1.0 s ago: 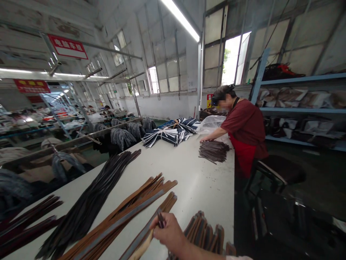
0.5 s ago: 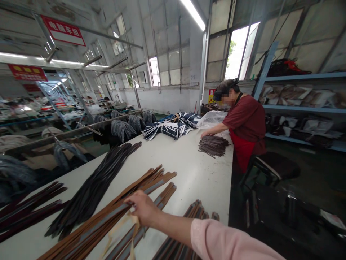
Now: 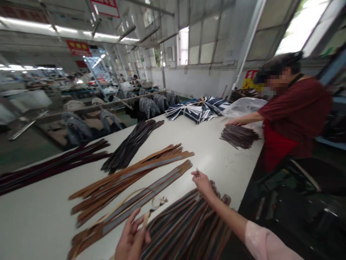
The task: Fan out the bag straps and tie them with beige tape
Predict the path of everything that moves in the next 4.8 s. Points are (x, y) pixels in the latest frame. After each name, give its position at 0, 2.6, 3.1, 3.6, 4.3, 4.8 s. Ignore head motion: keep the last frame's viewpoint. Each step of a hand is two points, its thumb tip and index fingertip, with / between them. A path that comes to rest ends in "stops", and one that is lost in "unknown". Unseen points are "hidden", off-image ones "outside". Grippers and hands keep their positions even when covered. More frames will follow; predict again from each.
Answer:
brown strap with grey middle: (138, 172) (166, 151) (141, 161) (138, 173) (131, 170) (131, 170)
brown strap with grey middle: hidden hidden hidden (139, 173) (139, 168) (136, 163)
right hand: (193, 181)/(190, 176) (165, 160)/(164, 162) (170, 166)/(172, 166) (167, 172)/(170, 171) (165, 161)/(164, 159) (175, 159)/(175, 159)

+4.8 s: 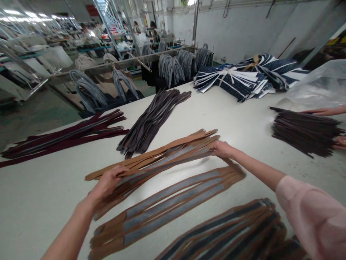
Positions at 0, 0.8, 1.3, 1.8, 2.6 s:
brown strap with grey middle: (162, 168) (165, 195) stops
brown strap with grey middle: hidden (161, 169) (162, 183) (163, 188) (163, 188)
left hand: (123, 177)/(130, 173) (135, 184)/(135, 177) (130, 198)/(137, 190) (124, 195)/(130, 186) (116, 198)/(123, 187)
right hand: (212, 155)/(212, 154) (203, 156)/(202, 153) (201, 158)/(202, 157) (200, 160)/(201, 159) (200, 161)/(201, 160)

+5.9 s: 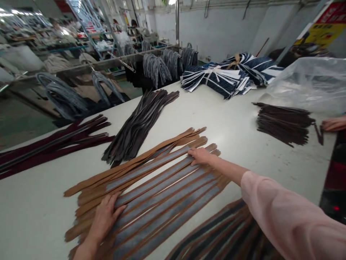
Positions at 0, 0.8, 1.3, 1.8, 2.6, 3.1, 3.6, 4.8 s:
brown strap with grey middle: hidden hidden hidden (141, 169) (141, 169) (147, 164) (146, 167) (145, 177)
left hand: (122, 205)/(120, 194) (107, 211)/(107, 212) (101, 210)/(110, 201) (92, 209)/(95, 201) (102, 206)/(98, 194) (118, 184)/(117, 177) (110, 188)/(115, 178) (138, 214)/(134, 198)
right hand: (193, 165)/(190, 155) (196, 155)/(196, 154) (196, 154)/(195, 152) (195, 149)/(196, 149) (192, 151)/(190, 147) (186, 147)/(184, 143) (189, 144)/(186, 143) (212, 172)/(206, 163)

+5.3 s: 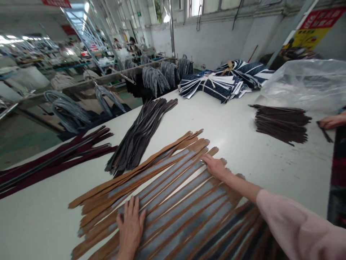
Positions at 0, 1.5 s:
brown strap with grey middle: (149, 183) (173, 156)
left hand: (140, 213)/(137, 199) (181, 157)/(177, 154)
right hand: (207, 165)/(200, 160) (189, 150)/(188, 150)

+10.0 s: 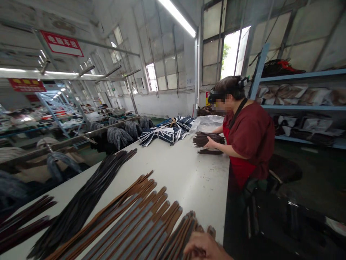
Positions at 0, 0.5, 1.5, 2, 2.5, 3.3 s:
right hand: (194, 248)/outside outside outside outside (160, 238)/(163, 242) (171, 231)/(171, 234)

